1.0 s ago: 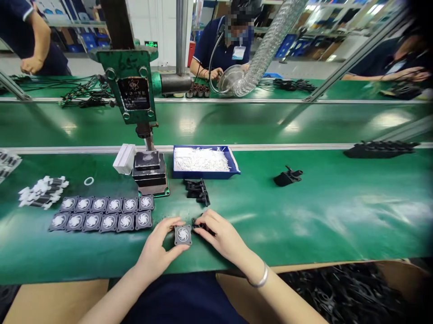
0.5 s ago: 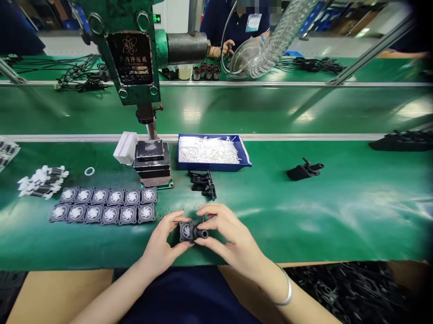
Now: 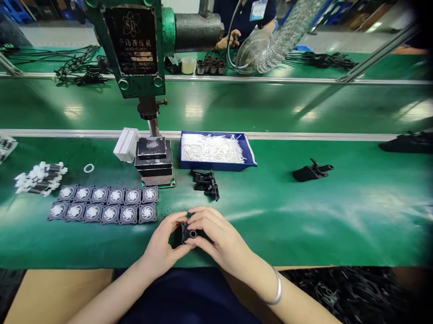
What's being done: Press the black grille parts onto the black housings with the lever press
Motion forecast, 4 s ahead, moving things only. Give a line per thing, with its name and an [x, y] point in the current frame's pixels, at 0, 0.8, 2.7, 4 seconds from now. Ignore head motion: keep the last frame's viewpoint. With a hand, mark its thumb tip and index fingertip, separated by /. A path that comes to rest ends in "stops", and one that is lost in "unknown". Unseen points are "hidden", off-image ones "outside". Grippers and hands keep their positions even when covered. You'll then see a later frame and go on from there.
black housing with white impeller: [183, 233] [178, 239] [142, 143] [222, 208]
black cover with nozzle: [191, 234] [182, 230] [145, 133] [229, 207]
left hand: [192, 241]/[186, 216] [185, 239]/[183, 219] [153, 144]/[145, 130] [217, 215]/[219, 195]
right hand: [190, 240]/[189, 232] [192, 236]/[187, 217] unknown

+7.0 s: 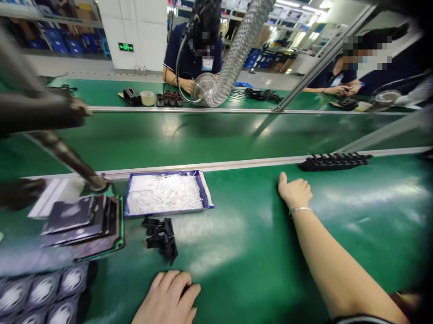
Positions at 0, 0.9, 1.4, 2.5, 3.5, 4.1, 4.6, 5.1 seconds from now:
black housing with white impeller: [62, 314] [66, 315] outside outside [46, 227] [58, 216] [51, 245] [120, 285]
black cover with nozzle: hidden [168, 265] [163, 273] outside [76, 196] [89, 190] [91, 210] [149, 252]
right hand: [282, 175]/[292, 177] [163, 286]/[159, 267] [148, 298]/[154, 286] outside unknown

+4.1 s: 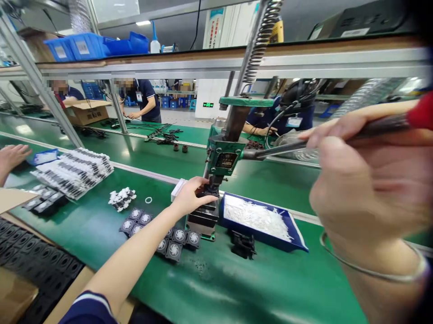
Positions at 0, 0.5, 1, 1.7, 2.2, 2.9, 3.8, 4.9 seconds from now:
press lever with red knob: [280, 94] [291, 83] [291, 83] [291, 83] [291, 83] [291, 83] [291, 83] [312, 70]
black housing with white impeller: [207, 193] [212, 204] [242, 247] [403, 281] [424, 285] stops
black cover with nozzle: [210, 188] [214, 199] [245, 248] [345, 268] outside stops
black housing with white impeller: [193, 238] [193, 238] [193, 238] [193, 238] [221, 272] [223, 284] [217, 279] [206, 192]
black cover with nozzle: hidden hidden hidden hidden [240, 263] [243, 261] [226, 281] [210, 187]
left hand: [217, 198]/[210, 185] [220, 213]/[213, 191] [244, 251]/[247, 232] [188, 238]/[196, 232] [220, 281]/[227, 262] [225, 296]/[223, 257] [225, 298]/[224, 260] [215, 196]/[209, 183]

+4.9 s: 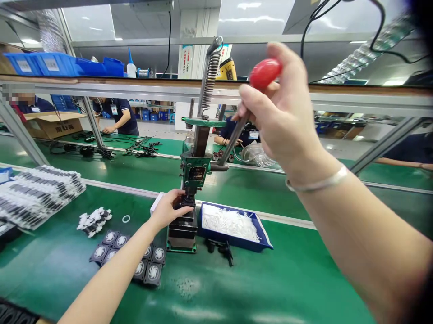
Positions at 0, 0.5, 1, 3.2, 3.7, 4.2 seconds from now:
press lever with red knob: [249, 106] [265, 127] [285, 154] hidden hidden hidden
black housing with white impeller: [351, 265] [351, 265] [351, 265] [419, 251] hidden hidden
black cover with nozzle: [364, 265] [364, 265] [364, 265] [422, 245] hidden hidden

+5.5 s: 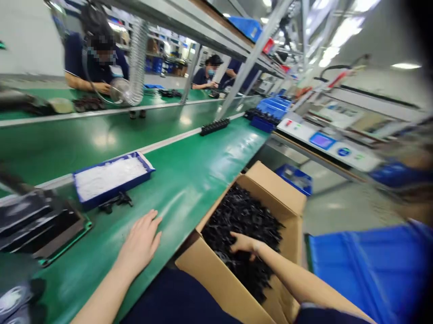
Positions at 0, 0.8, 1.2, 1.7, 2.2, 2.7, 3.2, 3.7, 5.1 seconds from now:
handful of black plastic covers: hidden [253, 253] [259, 241] [184, 195] [142, 207] [145, 207] [145, 206] [145, 207] [132, 211]
handful of black plastic covers: hidden hidden hidden hidden hidden [229, 261] [228, 264] [252, 252] [166, 194]
left hand: [159, 233]/[163, 221] [162, 233]/[163, 220] [162, 232]/[163, 220] [166, 231]/[137, 204] [152, 217]/[120, 201] [153, 220]/[129, 198] [151, 219]/[131, 197] [151, 220]/[131, 199] [157, 260]/[139, 218]
right hand: [230, 246]/[229, 239] [244, 242]/[242, 239] [252, 226]/[251, 225] [186, 207]/[179, 187] [238, 205]/[247, 198] [226, 272]/[227, 247] [224, 274]/[220, 258] [244, 234]/[243, 232] [169, 202]/[167, 199]

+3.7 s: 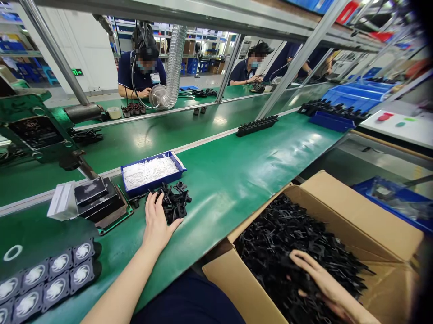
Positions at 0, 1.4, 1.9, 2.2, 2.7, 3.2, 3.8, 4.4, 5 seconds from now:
black housing with white impeller: [82, 274] [82, 274] [81, 280] [86, 286] [124, 275] [131, 274] [119, 280] [117, 281] [95, 261]
black cover with nozzle: hidden hidden [165, 224] [154, 243] [142, 241] [150, 248] [130, 274] [128, 272] [100, 249]
handful of black plastic covers: [175, 202] [161, 204] stops
handful of black plastic covers: [302, 281] [195, 192] [187, 195] stops
left hand: [179, 215]/[163, 192] [183, 254]/[169, 210] [85, 292]/[76, 256] [95, 292]/[88, 258] [135, 281]/[124, 253] [138, 281]/[122, 252] [136, 280]/[123, 253] [136, 282]/[124, 254] [106, 261]/[96, 243]
right hand: [290, 255]/[290, 253] [198, 201]/[196, 197] [165, 236]/[159, 236] [159, 255]/[153, 252] [146, 244]/[141, 237] [148, 253]/[146, 249] [121, 286]/[120, 278] [121, 286]/[123, 276] [107, 222]/[99, 208]

